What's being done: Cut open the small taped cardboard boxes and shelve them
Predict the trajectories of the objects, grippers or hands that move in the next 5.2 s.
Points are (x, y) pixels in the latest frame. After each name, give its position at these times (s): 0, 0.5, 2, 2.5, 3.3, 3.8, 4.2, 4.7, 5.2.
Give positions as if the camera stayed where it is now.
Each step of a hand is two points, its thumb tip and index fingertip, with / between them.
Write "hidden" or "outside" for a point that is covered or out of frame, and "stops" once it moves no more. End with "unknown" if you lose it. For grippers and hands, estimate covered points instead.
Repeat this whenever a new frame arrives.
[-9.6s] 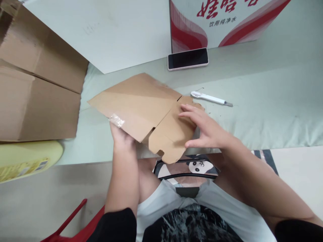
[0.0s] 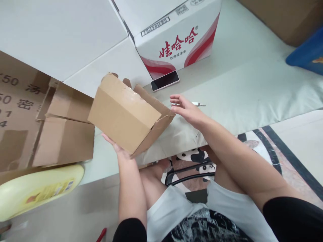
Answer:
small brown cardboard box: (129, 116) (147, 119) outside outside hidden hidden hidden hidden hidden
small taped brown cardboard box: (63, 141) (63, 141) (63, 141) (63, 141) (63, 141) (84, 134) (124, 117) (151, 101) (151, 101)
open brown cardboard box with torn patch: (68, 102) (68, 102) (68, 102) (68, 102) (68, 102) (68, 102) (68, 102) (68, 102) (74, 110)
left hand: (105, 129)/(117, 120) (127, 123)/(124, 124) (129, 128)/(130, 131) (135, 125)/(135, 129) (107, 145)/(106, 148) (105, 146)/(103, 149) (139, 143)/(136, 145) (134, 138)/(132, 141) (122, 138)/(122, 143)
right hand: (169, 107)/(168, 99) (171, 114)/(176, 112) (301, 55)/outside (238, 26)/(244, 21) (91, 122)/(81, 119) (72, 118)/(71, 120) (94, 103)/(95, 105) (80, 110)/(80, 110) (74, 115)/(76, 108)

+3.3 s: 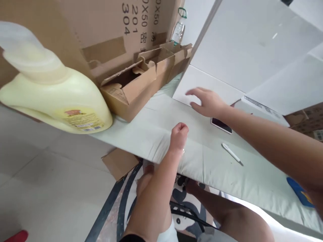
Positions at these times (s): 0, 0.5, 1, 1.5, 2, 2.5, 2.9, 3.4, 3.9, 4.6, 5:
small taped brown cardboard box: (129, 91) (141, 95) (185, 117) (204, 124) (204, 124) (204, 124) (204, 124) (211, 124) (206, 151) (199, 151) (198, 141)
open brown cardboard box with torn patch: (161, 66) (161, 66) (161, 66) (161, 66) (152, 72) (163, 99) (180, 88) (182, 94) stops
left hand: (187, 130)/(185, 132) (183, 129)/(181, 129) (210, 152)/(210, 152) (208, 145)/(207, 146) (200, 136)/(198, 140) (194, 131)/(194, 134) (187, 125)/(187, 129) (197, 123)/(199, 120) (209, 140)/(209, 136) (228, 147)/(229, 146) (229, 163)/(229, 140)
right hand: (194, 105)/(186, 95) (165, 82)/(161, 82) (214, 101)/(213, 102) (216, 99)/(208, 96) (157, 78)/(166, 77) (186, 97)/(179, 102) (185, 86)/(189, 89) (227, 136)/(228, 130) (265, 171)/(256, 169) (256, 154)/(253, 146) (266, 159)/(253, 146)

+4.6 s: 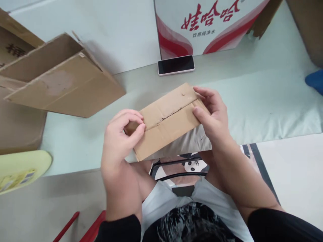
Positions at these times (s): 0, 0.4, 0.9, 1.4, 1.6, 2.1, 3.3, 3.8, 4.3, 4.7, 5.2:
small taped brown cardboard box: (167, 121) (160, 111) (161, 103) (158, 105) (161, 104) (194, 115) (196, 108) (200, 108) (167, 103) (156, 106) (141, 107)
white utility knife: (206, 101) (206, 101) (206, 101) (195, 100) (195, 101) (256, 117) (241, 128) (244, 134) (260, 97) (194, 105) (194, 107)
left hand: (143, 127)/(144, 125) (161, 142)/(151, 110) (150, 119)/(141, 105) (150, 129)/(160, 116) (150, 130)/(162, 117) (189, 148)/(198, 129) (192, 150)/(199, 131) (192, 150)/(197, 130) (148, 123)/(150, 114) (117, 116)/(129, 112) (117, 122)/(113, 112)
right hand: (192, 109)/(193, 94) (210, 107)/(200, 89) (202, 125)/(186, 99) (201, 107)/(200, 97) (202, 107)/(198, 104) (224, 112)/(221, 112) (202, 119)/(201, 116) (211, 133)/(217, 139) (218, 103)/(222, 91) (195, 120)/(189, 113) (184, 131)/(181, 106)

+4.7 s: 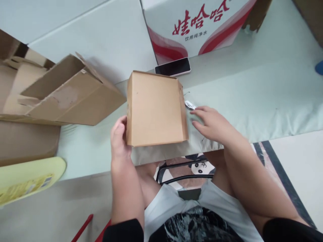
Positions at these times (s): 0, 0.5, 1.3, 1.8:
small taped brown cardboard box: (156, 110) (145, 111) (156, 105) (159, 104)
left hand: (116, 123)/(128, 118) (116, 129)/(113, 120) (124, 123)/(118, 118) (126, 123)/(117, 118)
right hand: (194, 121)/(188, 114) (182, 134)/(179, 108) (179, 128)/(192, 116) (185, 119)/(198, 104)

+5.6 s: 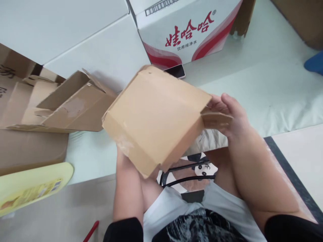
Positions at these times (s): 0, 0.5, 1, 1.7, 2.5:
small taped brown cardboard box: hidden (156, 123) (161, 118) (164, 120) (145, 101)

